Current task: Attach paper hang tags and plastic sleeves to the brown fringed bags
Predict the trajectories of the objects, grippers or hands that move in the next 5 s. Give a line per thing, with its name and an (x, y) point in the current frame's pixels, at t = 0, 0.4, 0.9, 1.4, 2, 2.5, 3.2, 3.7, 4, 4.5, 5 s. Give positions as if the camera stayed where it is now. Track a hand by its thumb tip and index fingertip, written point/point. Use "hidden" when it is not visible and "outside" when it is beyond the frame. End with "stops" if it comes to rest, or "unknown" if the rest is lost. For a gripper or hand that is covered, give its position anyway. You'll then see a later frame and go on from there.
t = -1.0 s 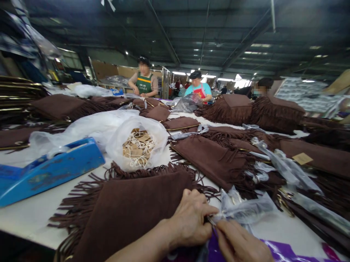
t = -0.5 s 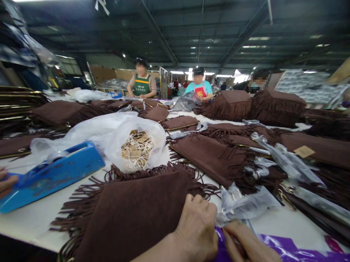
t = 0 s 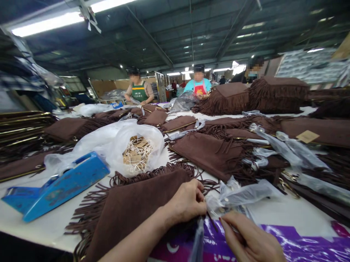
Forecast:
brown fringed bag: (139, 211) (140, 203) (137, 201) (137, 201) (139, 199) (143, 197) (139, 198) stops
paper hang tag with white string: (218, 220) (204, 201) (199, 195) (196, 190) (196, 192) (198, 197) (202, 206) (204, 212) (205, 212) hidden hidden
left hand: (204, 207)/(205, 194) (196, 192)/(194, 184) (195, 191)/(193, 183) (196, 195)/(194, 184) (193, 201)/(193, 186) (193, 209)/(194, 201) (189, 197)/(193, 194) (189, 198)/(194, 193) (189, 197)/(193, 190) (190, 199)/(194, 192) (191, 196)/(194, 191)
right hand: (222, 223)/(218, 227) (211, 203)/(205, 209) (204, 201)/(197, 200) (201, 193)/(197, 199) (202, 198)/(193, 194) (199, 196)/(193, 195) (200, 190)/(197, 193) (199, 185)/(201, 195) (199, 185)/(200, 194) (197, 195)/(194, 192) (197, 195)/(192, 195)

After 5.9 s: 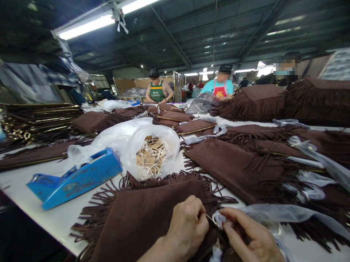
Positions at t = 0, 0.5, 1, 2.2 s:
paper hang tag with white string: (214, 221) (209, 213) (209, 208) (217, 212)
left hand: (198, 215)/(203, 219) (200, 198)/(201, 201) (200, 198)/(200, 199) (214, 216)/(211, 217)
right hand: (226, 224)/(220, 214) (215, 219)/(208, 218) (212, 214)/(211, 226) (211, 219)/(211, 224)

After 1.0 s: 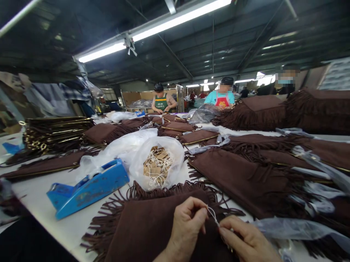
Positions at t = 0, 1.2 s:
paper hang tag with white string: (216, 220) (225, 225)
left hand: (207, 210)/(207, 211) (222, 229)/(219, 230)

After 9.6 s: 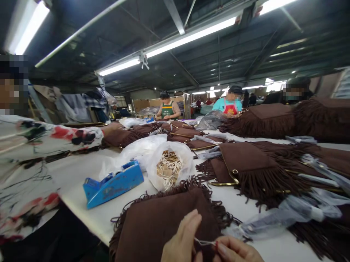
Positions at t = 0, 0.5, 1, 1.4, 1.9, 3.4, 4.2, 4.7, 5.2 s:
paper hang tag with white string: hidden hidden hidden (231, 233) (233, 232) (227, 228) (226, 224) (226, 226) (221, 219)

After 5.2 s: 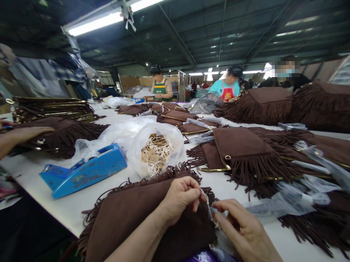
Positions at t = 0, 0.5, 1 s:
left hand: (202, 192)/(199, 192) (209, 207)/(209, 201) (212, 211)/(211, 215)
right hand: (218, 216)/(213, 211) (211, 201)/(209, 213) (213, 206)/(209, 210)

